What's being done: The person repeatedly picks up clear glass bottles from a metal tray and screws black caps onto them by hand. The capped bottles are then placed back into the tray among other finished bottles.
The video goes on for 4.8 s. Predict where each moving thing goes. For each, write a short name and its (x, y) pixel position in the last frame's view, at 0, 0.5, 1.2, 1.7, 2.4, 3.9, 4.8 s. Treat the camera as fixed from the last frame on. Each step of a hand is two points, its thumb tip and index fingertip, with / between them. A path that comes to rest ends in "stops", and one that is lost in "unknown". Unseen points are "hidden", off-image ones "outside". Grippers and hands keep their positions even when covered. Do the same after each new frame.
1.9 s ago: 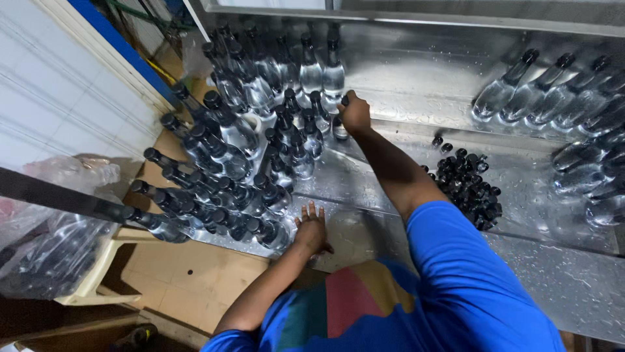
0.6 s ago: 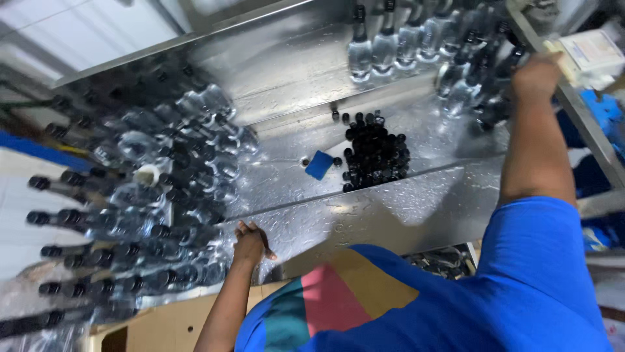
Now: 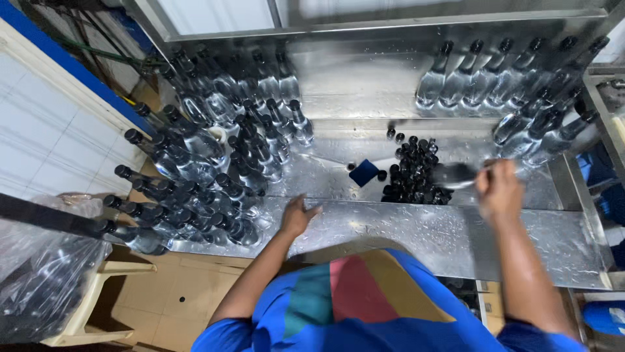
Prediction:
clear glass bottle: (459, 176) (335, 196) (325, 194) (327, 194) (342, 170) (306, 82) (306, 82)
left hand: (329, 207)/(308, 191) (311, 183)/(310, 182) (296, 183)/(302, 189) (304, 179)/(307, 184) (336, 202)/(327, 181) (318, 228)/(301, 187) (314, 232)/(300, 188)
right hand: (482, 170)/(488, 167) (379, 177)/(371, 168) (368, 188)/(364, 174) (364, 178)/(367, 178) (378, 140)/(381, 154) (402, 183)/(404, 185) (542, 108)/(564, 94)

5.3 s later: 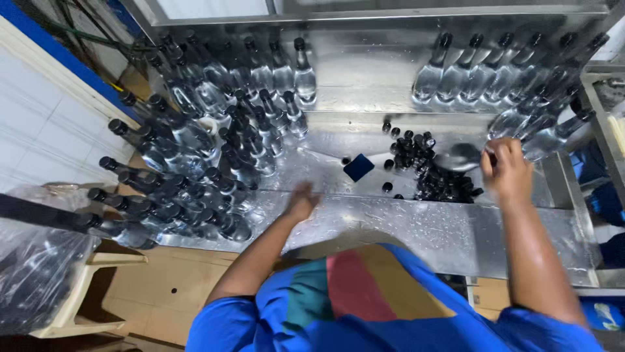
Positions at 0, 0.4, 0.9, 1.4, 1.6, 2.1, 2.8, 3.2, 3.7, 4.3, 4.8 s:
clear glass bottle: (462, 157) (354, 197) (336, 201) (348, 205) (336, 196) (336, 194) (330, 183) (286, 138) (303, 138) (290, 142) (293, 137)
left hand: (328, 197)/(311, 176) (333, 182)/(334, 182) (314, 192)/(314, 185) (338, 213)/(329, 189) (309, 191)/(313, 190) (306, 193)/(306, 183) (324, 215)/(317, 189) (307, 240)/(288, 196) stops
right hand: (483, 155)/(491, 147) (389, 173)/(381, 178) (382, 181)/(373, 189) (382, 185)/(381, 202) (381, 187)/(382, 182) (382, 178)/(389, 187) (363, 160)/(365, 166) (265, 132)/(275, 122) (323, 172)/(341, 141) (263, 126)/(275, 99) (373, 193)/(376, 178)

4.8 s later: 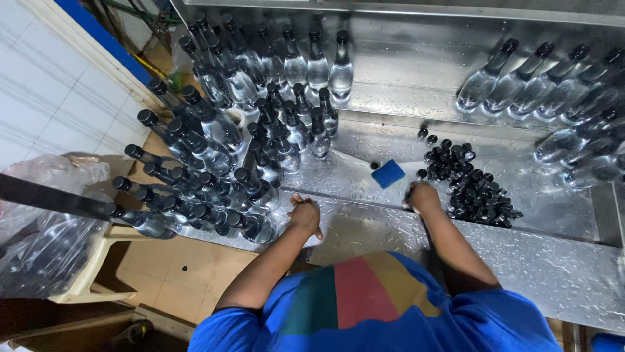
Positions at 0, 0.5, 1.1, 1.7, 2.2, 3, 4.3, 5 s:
clear glass bottle: (480, 83) (480, 83) (485, 79) (440, 131) (362, 200) (355, 200) (310, 156) (310, 156)
left hand: (327, 246)/(306, 199) (323, 242)/(304, 199) (326, 248)/(305, 194) (338, 202)/(323, 183) (340, 179)/(340, 189) (339, 197)/(332, 189) (322, 221)/(317, 206) (325, 248)/(314, 211)
right hand: (400, 203)/(404, 187) (418, 199)/(416, 190) (505, 44)/(521, 24) (443, 122)/(447, 109) (397, 201)/(400, 189) (398, 187)/(393, 206) (413, 177)/(415, 167) (533, 44)/(545, 41)

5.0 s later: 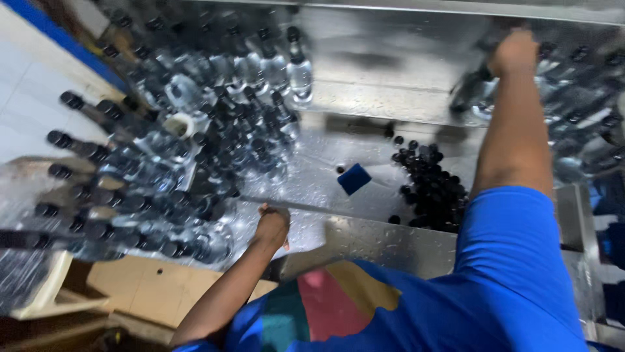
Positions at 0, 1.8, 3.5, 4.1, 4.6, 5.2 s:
clear glass bottle: (473, 90) (298, 229) hidden (241, 181) stops
clear glass bottle: (528, 145) (528, 145) (519, 147) (498, 160) (311, 217) (287, 218)
left hand: (288, 261)/(278, 220) (283, 255)/(275, 229) (272, 264)/(267, 248) (281, 256)/(269, 233) (298, 226)/(285, 205) (237, 209)/(250, 212)
right hand: (492, 46)/(504, 43) (331, 207)/(327, 221) (566, 99)/(604, 93) (502, 142)/(506, 133) (348, 203)/(340, 210) (318, 228)/(324, 210)

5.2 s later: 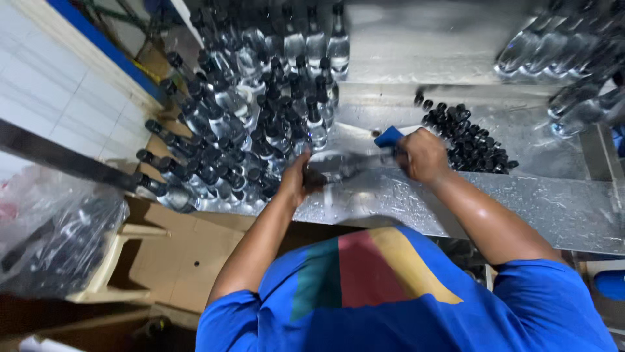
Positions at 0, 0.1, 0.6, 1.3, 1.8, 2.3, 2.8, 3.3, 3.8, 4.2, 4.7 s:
clear glass bottle: (347, 164) (350, 163) (336, 180) (301, 154) hidden hidden hidden hidden hidden hidden hidden
clear glass bottle: (581, 115) (581, 115) (581, 115) (581, 115) (581, 115) (586, 113) (563, 116) (370, 181) (338, 176) (338, 176) (297, 177)
left hand: (310, 147)/(317, 155) (314, 149)/(319, 160) (319, 217)/(342, 212) (328, 210)/(336, 198) (372, 192)/(372, 184) (379, 175)/(384, 157) (384, 171)/(383, 155) (354, 163)/(353, 163) (313, 164)/(315, 168) (326, 193)/(320, 178) (313, 200)/(310, 197)
right hand: (390, 147)/(391, 137) (394, 148)/(395, 141) (364, 132)/(377, 154) (294, 148)/(306, 129) (443, 145)/(446, 147) outside/(620, 79) (579, 99)/(587, 90) (395, 178)/(393, 163) (371, 175)/(375, 174) (375, 155)/(379, 168) (280, 169)/(291, 166)

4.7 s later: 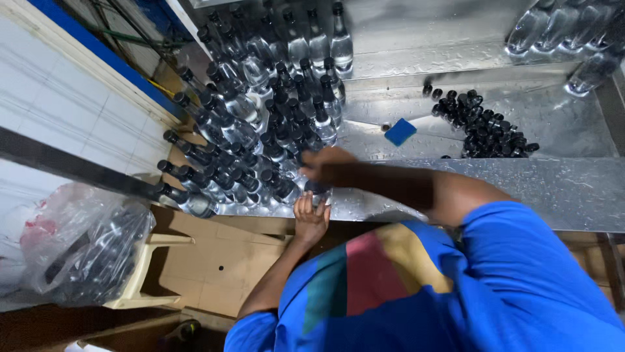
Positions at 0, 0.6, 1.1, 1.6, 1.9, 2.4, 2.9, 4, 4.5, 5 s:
clear glass bottle: (592, 73) (592, 73) (592, 73) (602, 81) (587, 74) (410, 168) (395, 174) (394, 174) (366, 95) (374, 67)
left hand: (332, 205)/(329, 202) (368, 202)/(376, 189) (413, 172)/(418, 160) (405, 179)/(404, 171) (407, 168)/(405, 152) (397, 152)/(392, 152) (375, 156)/(373, 168) (393, 203)/(402, 196) (382, 229)/(360, 180) (379, 232)/(358, 183)
right hand: (298, 177)/(309, 174) (436, 131)/(438, 128) (564, 94)/(565, 99) (618, 26)/outside (601, 52)/(614, 48) (458, 141)/(448, 148) (444, 155)/(452, 156) (404, 125)/(420, 140) (357, 75)/(359, 72) (369, 36)/(373, 32)

